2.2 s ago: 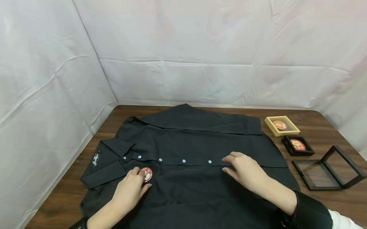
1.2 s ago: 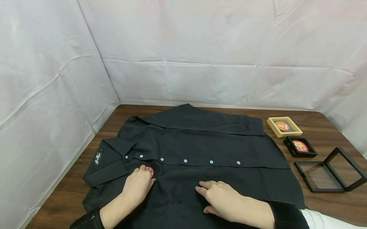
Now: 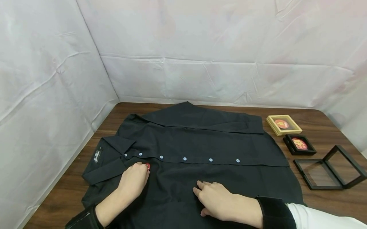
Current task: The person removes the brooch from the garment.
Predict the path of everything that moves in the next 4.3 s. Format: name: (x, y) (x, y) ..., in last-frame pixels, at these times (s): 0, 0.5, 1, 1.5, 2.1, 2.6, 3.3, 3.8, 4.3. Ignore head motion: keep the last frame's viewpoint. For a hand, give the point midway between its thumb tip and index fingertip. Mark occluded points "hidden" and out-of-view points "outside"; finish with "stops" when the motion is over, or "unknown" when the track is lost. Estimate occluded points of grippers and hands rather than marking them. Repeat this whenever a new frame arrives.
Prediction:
round red pin badge: (147, 168) (145, 167) (143, 166) (141, 164) (139, 163) (141, 162) (144, 159) (144, 156) (145, 155)
left hand: (145, 175) (141, 173) (141, 171) (138, 168) (136, 166) (136, 164) (139, 160) stops
right hand: (196, 206) (195, 204) (186, 193) (178, 184) (164, 170) (155, 160) (150, 152) (147, 153) (147, 153)

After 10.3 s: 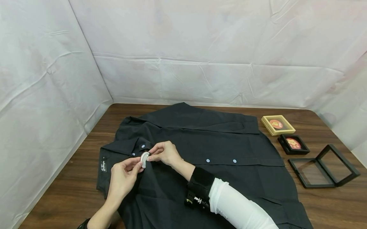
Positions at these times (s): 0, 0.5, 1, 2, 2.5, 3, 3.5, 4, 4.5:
left hand: (141, 162) (140, 162) (140, 162) (139, 161) (139, 162) (140, 163) (139, 167) (140, 170) (139, 172)
right hand: (146, 157) (146, 157) (146, 157) (146, 158) (148, 161) (155, 172) (165, 183) (182, 196) (198, 209)

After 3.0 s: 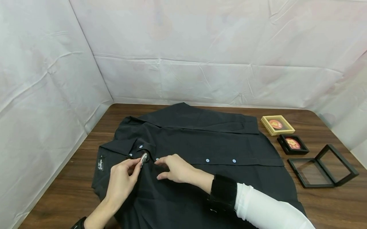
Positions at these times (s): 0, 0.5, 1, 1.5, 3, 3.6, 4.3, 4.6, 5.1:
round red pin badge: (143, 159) (143, 161) (143, 163) (142, 165) (131, 173) (130, 174) (153, 164) (166, 156) (187, 152)
left hand: (139, 163) (139, 166) (139, 170) (139, 172) (127, 181) (124, 182) (147, 172) (161, 161) (182, 154)
right hand: (154, 172) (165, 183) (181, 196) (197, 209) (201, 214) (203, 215) (209, 196) (209, 186) (208, 168)

